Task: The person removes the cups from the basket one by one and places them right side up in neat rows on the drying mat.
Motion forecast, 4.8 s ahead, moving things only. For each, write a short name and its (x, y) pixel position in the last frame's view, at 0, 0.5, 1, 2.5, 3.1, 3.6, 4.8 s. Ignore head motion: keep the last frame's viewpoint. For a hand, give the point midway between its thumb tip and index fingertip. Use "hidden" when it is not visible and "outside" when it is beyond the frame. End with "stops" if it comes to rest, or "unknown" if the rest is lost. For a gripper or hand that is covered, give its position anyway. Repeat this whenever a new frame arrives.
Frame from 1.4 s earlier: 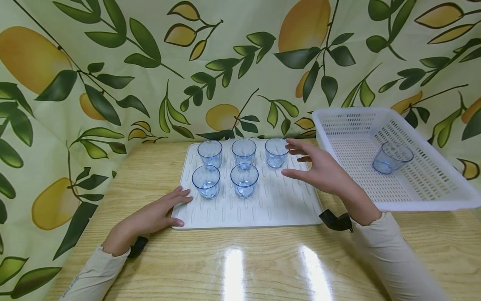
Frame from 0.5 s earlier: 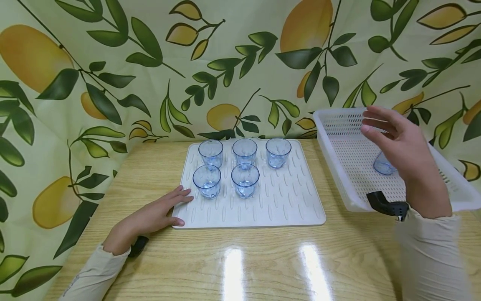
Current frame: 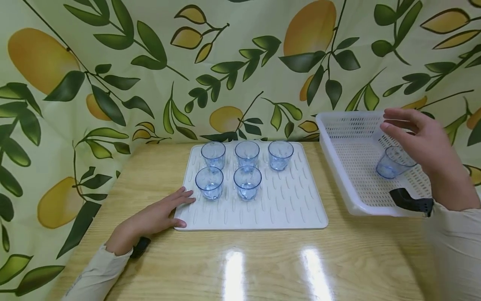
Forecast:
clear blue cup: (395, 162) (395, 162) (395, 162) (390, 163) (385, 148) (379, 137) (386, 145)
right hand: (390, 116) (390, 129) (393, 149) (392, 161) (393, 140) (390, 128) (381, 142)

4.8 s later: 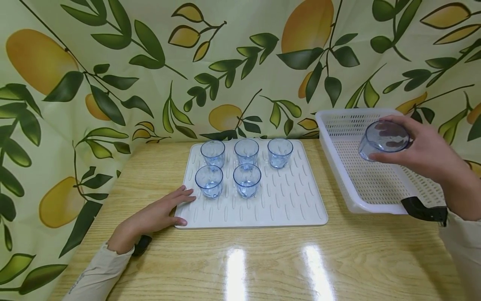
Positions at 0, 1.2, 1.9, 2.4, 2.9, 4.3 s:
clear blue cup: (383, 141) (370, 159) (366, 159) (354, 162) (338, 167) (291, 180)
right hand: (380, 139) (367, 157) (364, 157) (352, 160) (335, 165) (287, 177)

